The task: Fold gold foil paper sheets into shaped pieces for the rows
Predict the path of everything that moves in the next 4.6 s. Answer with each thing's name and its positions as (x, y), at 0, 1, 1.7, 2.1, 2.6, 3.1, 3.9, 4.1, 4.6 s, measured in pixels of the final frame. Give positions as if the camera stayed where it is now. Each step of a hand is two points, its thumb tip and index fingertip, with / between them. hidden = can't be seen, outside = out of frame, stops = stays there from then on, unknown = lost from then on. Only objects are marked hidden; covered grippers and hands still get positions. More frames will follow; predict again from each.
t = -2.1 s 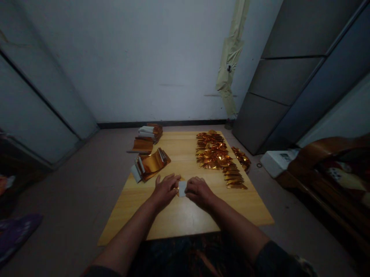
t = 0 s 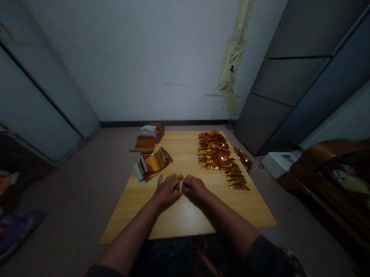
gold foil paper sheet: (181, 185) (182, 186) (183, 181) (186, 181) (187, 180) (187, 179) (187, 176) stops
left hand: (181, 192)/(184, 180) (180, 192)/(179, 190) (182, 188)/(183, 183) (181, 186)/(184, 183) (184, 184)/(183, 183) (183, 183)/(183, 182) (178, 176)/(181, 175) stops
right hand: (183, 189)/(180, 190) (190, 189)/(187, 186) (185, 192)/(183, 191) (193, 189)/(192, 188) (192, 187)/(191, 185) (191, 185)/(191, 185) (194, 176)/(191, 173) (194, 176)/(192, 175) (193, 175)/(193, 177)

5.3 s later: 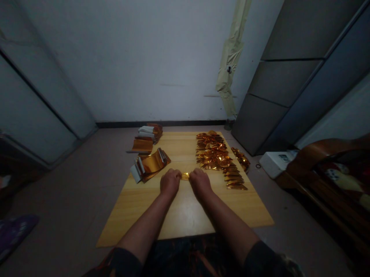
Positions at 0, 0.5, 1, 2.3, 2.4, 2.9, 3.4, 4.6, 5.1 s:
left hand: (179, 175)/(181, 177) (180, 177)/(181, 180) (182, 178)/(181, 179) (181, 177)/(182, 180) (182, 177)/(182, 180) (185, 179)/(184, 181) (183, 186)/(186, 185) (179, 190)/(186, 182) (179, 190)/(187, 182)
right hand: (190, 177)/(190, 178) (191, 179)/(191, 181) (192, 180)/(191, 182) (193, 177)/(192, 181) (193, 177)/(193, 181) (194, 176)/(194, 177) (193, 178)/(191, 178) (196, 179)/(195, 175) (200, 175)/(196, 173)

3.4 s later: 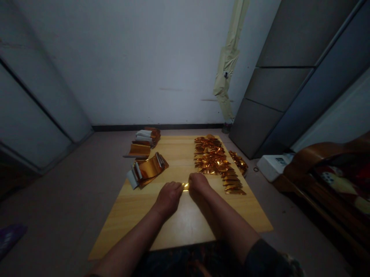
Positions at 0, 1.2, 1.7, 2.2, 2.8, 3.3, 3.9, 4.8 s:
gold foil paper sheet: (186, 186) (185, 187) (186, 187) (179, 187) (179, 188) (179, 186) (178, 184) (183, 187)
left hand: (181, 192)/(184, 190) (177, 196)/(184, 188) (177, 196)/(185, 187) (176, 196)/(183, 188) (176, 197)/(182, 192) (176, 196)/(183, 187) (174, 188)/(178, 185) (180, 188)/(177, 187)
right hand: (191, 183)/(189, 183) (194, 184)/(193, 180) (198, 180)/(194, 178) (184, 182)/(184, 181) (180, 184)/(184, 178) (185, 181)/(185, 178) (179, 185)/(184, 179) (191, 189)/(185, 188)

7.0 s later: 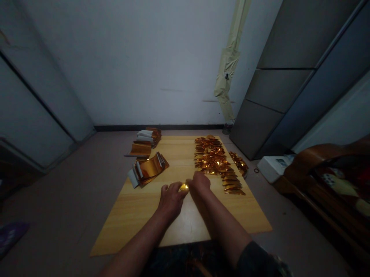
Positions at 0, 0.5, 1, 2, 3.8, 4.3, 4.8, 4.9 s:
left hand: (181, 195)/(189, 190) (180, 196)/(187, 191) (180, 197)/(185, 194) (181, 195)/(187, 190) (180, 191)/(184, 190) (178, 192)/(182, 193) (180, 191)/(185, 189) (181, 192)/(185, 190)
right hand: (189, 181)/(193, 178) (186, 182)/(190, 177) (183, 180)/(185, 177) (190, 186)/(189, 182) unknown

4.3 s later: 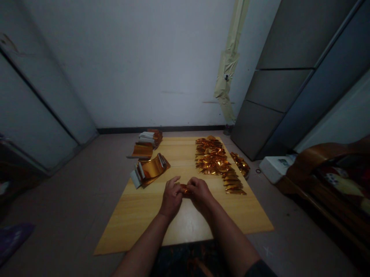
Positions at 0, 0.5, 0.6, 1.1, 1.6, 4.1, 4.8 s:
gold foil paper sheet: (151, 168) (151, 168) (151, 168) (151, 168) (151, 168) (163, 165) (183, 189)
left hand: (179, 192)/(184, 194) (181, 191)/(186, 189) (182, 192)/(186, 190) (185, 192)/(186, 194) (183, 193)/(187, 191) (170, 175)/(167, 174) (173, 202)/(175, 196)

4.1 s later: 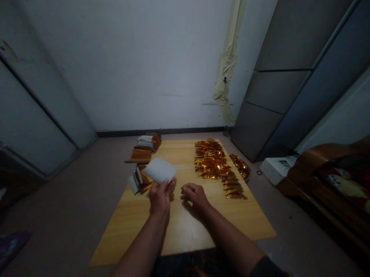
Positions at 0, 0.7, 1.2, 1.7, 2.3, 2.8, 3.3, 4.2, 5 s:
gold foil paper sheet: (160, 170) (182, 194) (184, 197) (184, 191) stops
left hand: (168, 180)/(165, 179) (172, 207)/(174, 201) (174, 210)/(182, 203) unknown
right hand: (184, 187)/(181, 190) (189, 191)/(189, 176) (189, 196)/(189, 186) (193, 191)/(188, 194) (189, 184)/(190, 186) (189, 182)/(192, 184) (190, 183)/(192, 184) (193, 186)/(193, 186) (187, 196)/(189, 184)

